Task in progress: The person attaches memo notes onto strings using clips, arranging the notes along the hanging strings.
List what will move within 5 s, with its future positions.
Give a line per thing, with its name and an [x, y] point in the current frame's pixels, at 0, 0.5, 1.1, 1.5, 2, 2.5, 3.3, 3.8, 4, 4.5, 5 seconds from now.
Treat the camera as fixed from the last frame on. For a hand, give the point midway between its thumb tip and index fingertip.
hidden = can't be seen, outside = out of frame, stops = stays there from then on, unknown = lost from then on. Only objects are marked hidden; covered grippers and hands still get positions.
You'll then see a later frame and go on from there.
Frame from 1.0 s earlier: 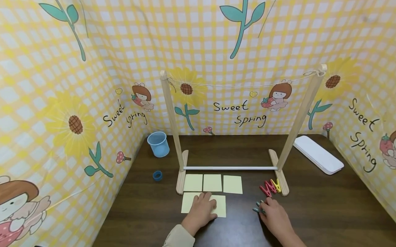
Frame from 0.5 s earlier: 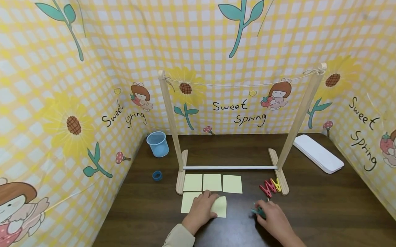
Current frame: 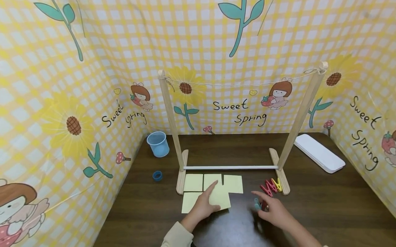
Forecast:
yellow memo note: [220, 198] [226, 157] [241, 103] [244, 97] [244, 97] [245, 99] stops
light blue clothespin: [257, 204] [258, 153] [253, 80] [251, 76] [248, 80] [246, 83] stops
left hand: [212, 192] [214, 146] [231, 106] [233, 101] [233, 100] [232, 104] [208, 171] [210, 178] [210, 180] [210, 179] [212, 171]
right hand: [248, 201] [246, 149] [243, 73] [240, 69] [236, 73] [242, 75] [261, 193] [258, 202] [258, 201] [257, 200] [253, 190]

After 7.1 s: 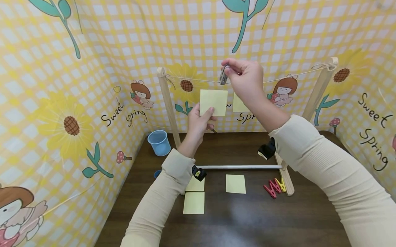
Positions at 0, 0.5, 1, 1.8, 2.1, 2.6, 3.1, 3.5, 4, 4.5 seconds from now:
yellow memo note: [236, 184] [236, 184] [236, 184] [236, 184] [236, 184] [236, 184] [236, 184] [236, 186] [233, 182] [215, 161]
red clothespin: [270, 191] [270, 191] [270, 191] [270, 191] [270, 191] [270, 191] [267, 186] [268, 186] [269, 182] [262, 171]
left hand: [206, 106] [209, 103] [209, 103] [203, 120] [214, 150] [222, 176] [223, 180] [223, 179] [223, 176] [206, 157]
right hand: [216, 68] [211, 72] [209, 73] [226, 96] [242, 131] [255, 172] [257, 186] [256, 188] [255, 179] [251, 164]

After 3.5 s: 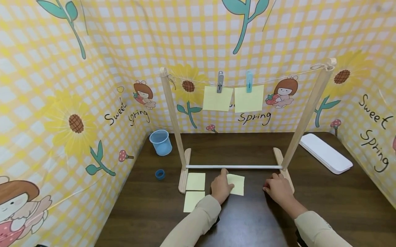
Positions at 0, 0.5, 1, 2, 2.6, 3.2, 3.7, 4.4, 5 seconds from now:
yellow memo note: [236, 185] [233, 181] [216, 159] [186, 115] [187, 101] [188, 97] stops
red clothespin: [267, 185] [268, 180] [258, 162] [232, 115] [202, 79] [192, 74] [189, 78] stops
left hand: [224, 178] [223, 175] [206, 156] [178, 123] [178, 112] [179, 106] [180, 104] [180, 105] [185, 118]
right hand: [257, 187] [256, 178] [252, 163] [221, 111] [193, 69] [182, 63] [179, 67] [182, 68] [194, 73]

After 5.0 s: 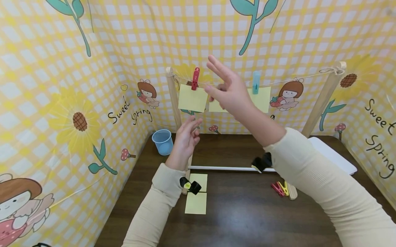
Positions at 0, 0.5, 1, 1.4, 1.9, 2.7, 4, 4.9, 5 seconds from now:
yellow memo note: [196, 203] [196, 203] [196, 203] [202, 205] [203, 207] [217, 198] [262, 152] [282, 114] [283, 111]
red clothespin: [278, 189] [278, 189] [278, 189] [279, 188] [279, 188] [277, 187] [290, 144] [297, 84] [296, 78]
left hand: [189, 119] [188, 160] [187, 184] [189, 188] [192, 190] [208, 190] [249, 153] [268, 120] [269, 117]
right hand: [201, 73] [253, 142] [272, 180] [270, 190] [269, 187] [265, 188] [279, 135] [288, 82] [289, 74]

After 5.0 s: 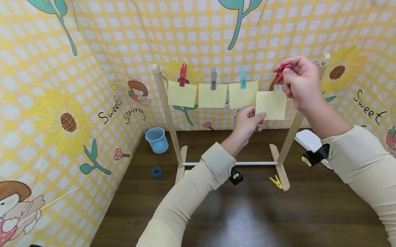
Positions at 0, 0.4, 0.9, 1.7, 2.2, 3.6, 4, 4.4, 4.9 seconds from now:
yellow memo note: [271, 105] [272, 96] [272, 92] stops
yellow memo note: [187, 173] hidden hidden hidden hidden [196, 179] [199, 180] [201, 182] [202, 181]
red clothespin: [282, 72] [278, 65] [277, 70] [274, 73] stops
left hand: [258, 112] [258, 103] [259, 99] [257, 101] [246, 126] [185, 177] [188, 176] [189, 175] [191, 171]
right hand: [274, 68] [269, 59] [266, 63] [266, 60] [281, 64] [264, 179] [264, 180] [263, 181] [264, 177]

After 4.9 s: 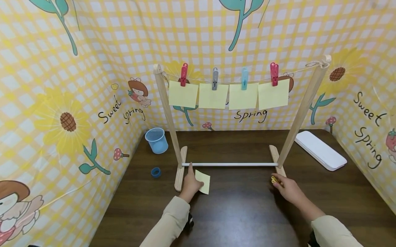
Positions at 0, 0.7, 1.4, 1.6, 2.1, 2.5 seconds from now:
yellow memo note: [202, 182] [233, 166] [272, 125] [278, 116] [294, 99] hidden
yellow clothespin: [274, 180] [285, 167] [309, 106] [309, 92] [304, 65] hidden
left hand: [191, 172] [225, 165] [262, 130] [268, 121] [282, 107] unknown
right hand: [265, 178] [273, 159] [298, 99] [299, 81] [295, 52] unknown

